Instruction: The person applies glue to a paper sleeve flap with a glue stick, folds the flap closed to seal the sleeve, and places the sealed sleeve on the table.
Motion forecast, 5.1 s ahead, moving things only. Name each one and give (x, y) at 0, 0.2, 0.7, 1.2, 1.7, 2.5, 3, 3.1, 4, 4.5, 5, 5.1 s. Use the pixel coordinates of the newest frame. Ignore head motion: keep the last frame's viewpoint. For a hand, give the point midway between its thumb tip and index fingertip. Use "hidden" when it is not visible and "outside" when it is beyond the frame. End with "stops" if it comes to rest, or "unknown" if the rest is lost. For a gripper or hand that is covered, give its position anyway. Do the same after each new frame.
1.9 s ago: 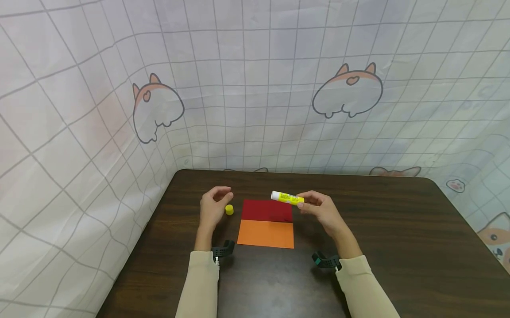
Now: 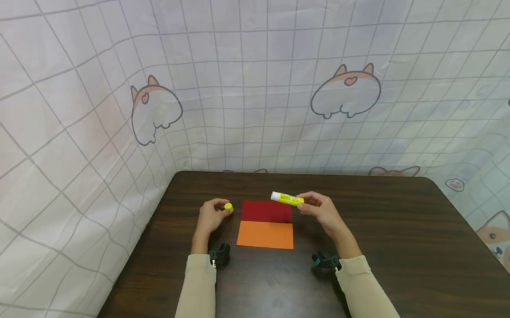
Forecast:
yellow glue stick cap: (228, 207) (228, 204) (234, 196) (244, 192) (253, 192) (263, 194) (266, 194) stops
left hand: (231, 204) (231, 202) (235, 194) (244, 190) (252, 190) (261, 192) (264, 193) stops

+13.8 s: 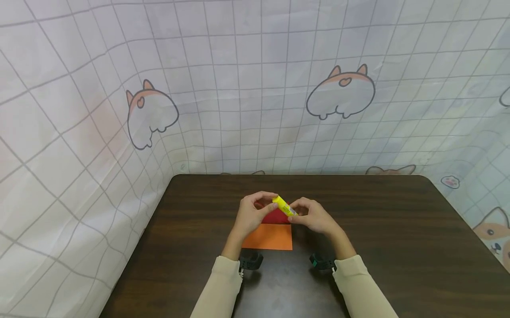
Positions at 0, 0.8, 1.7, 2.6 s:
yellow glue stick: (286, 208) (305, 200) (315, 205) hidden
yellow glue stick cap: (277, 201) (306, 188) (318, 194) hidden
left hand: (276, 199) (267, 207) (261, 217) unknown
right hand: (286, 213) (301, 205) (311, 207) unknown

